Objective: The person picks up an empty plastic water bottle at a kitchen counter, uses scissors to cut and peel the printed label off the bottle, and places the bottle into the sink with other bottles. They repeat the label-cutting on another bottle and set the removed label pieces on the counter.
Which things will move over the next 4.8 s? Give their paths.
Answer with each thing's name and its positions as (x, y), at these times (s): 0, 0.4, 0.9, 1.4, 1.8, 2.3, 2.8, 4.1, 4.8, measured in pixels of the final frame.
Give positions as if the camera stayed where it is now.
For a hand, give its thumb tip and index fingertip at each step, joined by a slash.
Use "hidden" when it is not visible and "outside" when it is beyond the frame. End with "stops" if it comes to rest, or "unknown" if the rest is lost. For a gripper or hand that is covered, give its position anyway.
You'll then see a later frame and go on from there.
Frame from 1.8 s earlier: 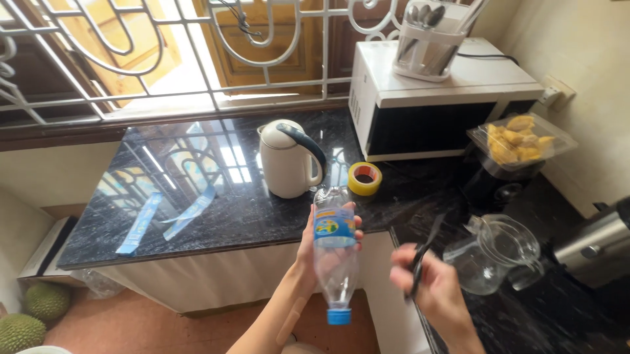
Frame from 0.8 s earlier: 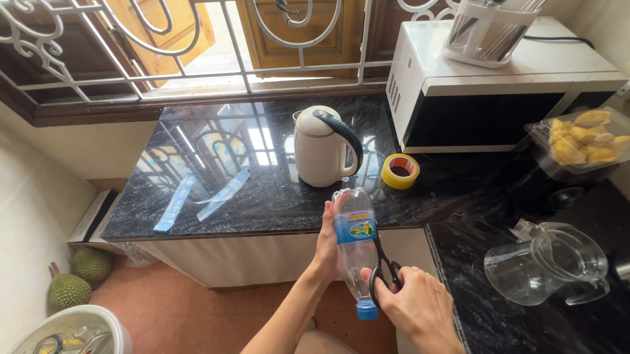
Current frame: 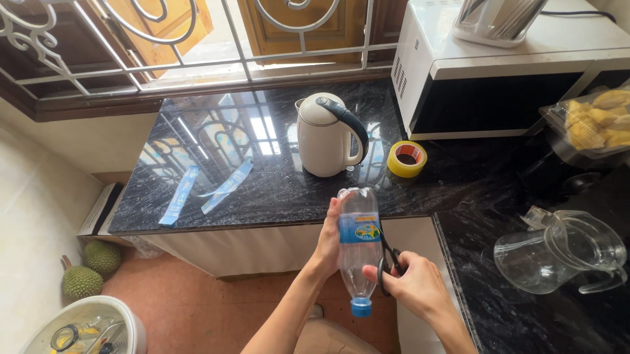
black scissors: (385, 252) (380, 254) (383, 254) (344, 228) (360, 230) (330, 210) (318, 205) (322, 211) (327, 218)
clear plastic bottle with blue cap: (359, 248) (356, 248) (344, 242) (311, 201) (331, 211) (305, 194) (293, 190) (297, 195) (303, 200)
blue printed bottle label: (359, 229) (355, 229) (336, 222) (239, 209) (199, 174) (204, 167) (206, 164) (223, 161) (232, 169)
left hand: (330, 199)/(357, 192) (328, 201)/(354, 197) (314, 211)/(333, 192) (233, 205)/(238, 203) (187, 171)/(196, 172) (203, 156)/(203, 167) (207, 161)/(195, 173) (228, 169)/(230, 166) (238, 174)/(233, 169)
right hand: (364, 270)/(398, 282) (364, 267)/(394, 288) (360, 264)/(366, 253) (314, 238)/(336, 217) (335, 241)/(352, 226) (309, 219)/(327, 206) (297, 213)/(316, 201) (300, 217)/(320, 207) (304, 224)/(323, 215)

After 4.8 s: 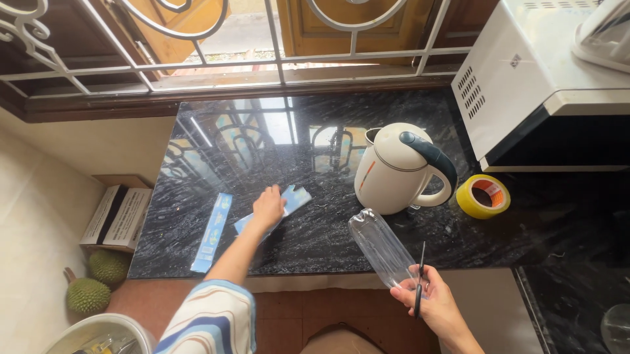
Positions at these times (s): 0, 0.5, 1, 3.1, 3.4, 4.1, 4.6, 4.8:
black scissors: (420, 280) (422, 278) (423, 280) hidden outside outside (600, 319) (592, 322)
clear plastic bottle with blue cap: (384, 252) (386, 251) (385, 252) outside hidden hidden hidden hidden
clear plastic bottle with blue cap: hidden hidden hidden hidden outside (515, 308) (514, 282) (495, 276)
blue printed bottle label: (287, 203) (268, 196) (208, 234) (217, 245) stops
blue label strip: (268, 214) (264, 201) (201, 242) hidden hidden (217, 259) stops
blue printed bottle label: hidden hidden hidden hidden outside (512, 296) (515, 272) (495, 268)
left hand: (283, 198)/(276, 191) (259, 200)/(251, 202) (215, 217)/(201, 218) outside outside (523, 316)/(497, 256) (509, 261)/(508, 237) (478, 255)/(499, 231)

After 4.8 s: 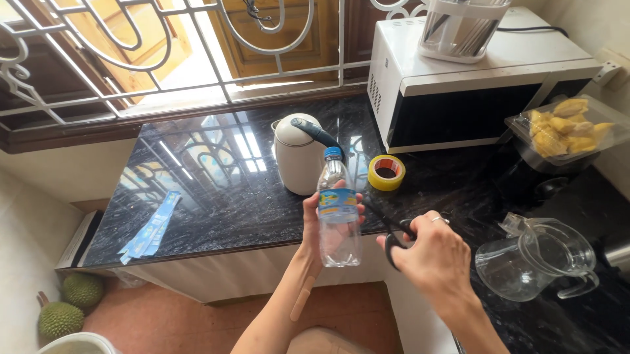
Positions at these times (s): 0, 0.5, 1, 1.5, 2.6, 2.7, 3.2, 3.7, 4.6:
black scissors: (390, 228) (376, 251) (362, 243) (360, 245) (356, 235) (359, 236) (367, 233) (316, 232) (350, 247)
clear plastic bottle with blue cap: (338, 210) (336, 215) (328, 210) (325, 215) (343, 234) (336, 234) (341, 235) (335, 234) (320, 231)
blue printed bottle label: (337, 205) (336, 211) (329, 207) (325, 212) (343, 230) (336, 229) (342, 232) (332, 229) (315, 225)
left hand: (316, 192)/(344, 180) (312, 198)/(337, 181) (313, 196)/(328, 178) (310, 205)/(323, 184) (337, 225)/(339, 203) (325, 221)/(336, 203) (334, 226)/(331, 207) (319, 225)/(335, 212) (295, 211)/(325, 204)
right hand: (382, 242)/(411, 243) (387, 274)/(405, 267) (361, 258)/(380, 265) (366, 261)/(381, 254) (358, 250)/(372, 250) (350, 244)/(371, 251) (356, 237)/(359, 241) (306, 233)/(307, 231) (352, 267)/(373, 268)

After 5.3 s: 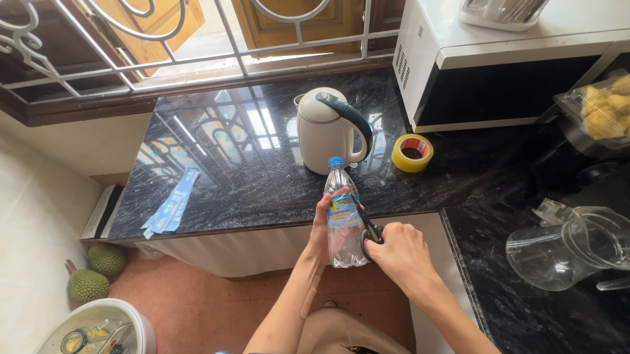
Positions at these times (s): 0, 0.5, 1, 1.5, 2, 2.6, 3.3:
black scissors: (368, 226) (367, 225) (372, 211) (377, 188) (378, 177) (443, 170) (498, 211)
clear plastic bottle with blue cap: (344, 215) (345, 221) (349, 222) (349, 241) (357, 231) (404, 218) (443, 244)
blue printed bottle label: (344, 210) (344, 216) (348, 215) (350, 233) (356, 227) (263, 187) (178, 212)
left hand: (324, 196)/(347, 190) (322, 199)/(352, 193) (326, 199)/(357, 195) (345, 219)/(364, 217) (331, 222)/(330, 203) (232, 195)/(230, 190) (177, 213)/(153, 208)
right hand: (371, 241)/(388, 251) (372, 244)/(394, 237) (362, 217)/(371, 222) (360, 201)/(361, 199) (358, 189)/(363, 173) (427, 179)/(409, 167) (478, 213)/(464, 203)

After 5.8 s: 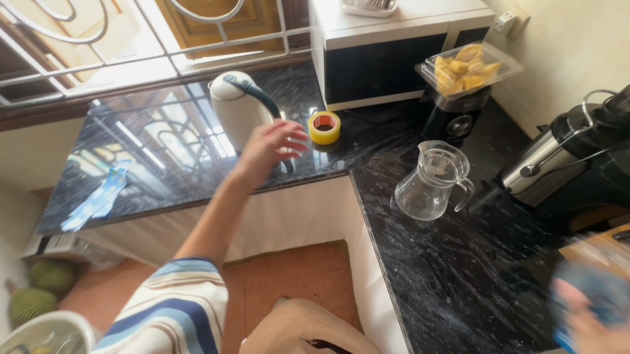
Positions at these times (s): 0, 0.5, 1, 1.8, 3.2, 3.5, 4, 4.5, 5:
black scissors: hidden (414, 176) (360, 205) (269, 184) (255, 183) (267, 177) (280, 172) (309, 166) (314, 164)
clear plastic bottle with blue cap: (591, 300) (391, 218) (306, 174) (235, 171) (242, 178) (245, 176) (239, 159) (274, 152) (281, 163)
blue printed bottle label: hidden (388, 214) (305, 167) (234, 163) (242, 170) (245, 169) (238, 169) (207, 172) (119, 209)
left hand: (291, 125)/(301, 129) (387, 181)/(383, 169) (276, 137)/(310, 139) (213, 140)/(229, 140) (230, 150)/(229, 148) (224, 150)/(231, 149) (214, 165)/(228, 156) (188, 183)/(190, 181) (120, 201)/(108, 204)
right hand: (550, 281)/(607, 253) (385, 191)/(421, 171) (340, 217)/(368, 219) (261, 205)/(296, 202) (243, 191)/(272, 203) (255, 188)/(274, 203) (255, 184)/(265, 172) (299, 167)/(279, 178) (302, 168)/(295, 182)

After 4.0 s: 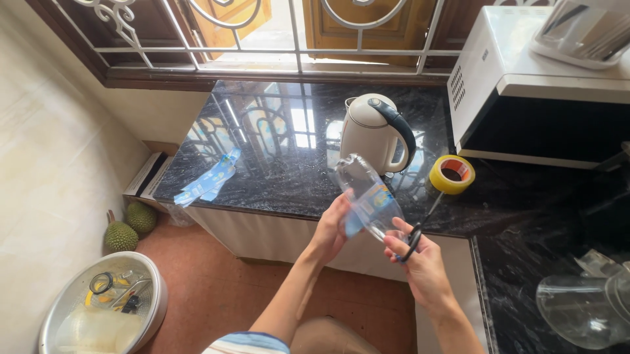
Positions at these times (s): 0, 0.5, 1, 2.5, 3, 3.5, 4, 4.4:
black scissors: (418, 232) (459, 239) (442, 221) hidden hidden hidden (536, 333) (422, 269)
clear plastic bottle with blue cap: (372, 202) (414, 205) (399, 205) hidden hidden hidden hidden hidden
clear plastic bottle with blue cap: hidden hidden hidden hidden hidden hidden (517, 301) (391, 227)
blue printed bottle label: (365, 209) (316, 189) (218, 190) stops
left hand: (345, 200)/(356, 190) (297, 196)/(298, 194) (222, 184)/(211, 183) (470, 292)/(487, 280) (369, 247)/(374, 234) (593, 340)/(578, 333) (501, 261)/(531, 285) (372, 199)/(406, 210)
right hand: (390, 240)/(394, 221) (448, 239)/(408, 234) (429, 223)/(408, 230) outside unknown

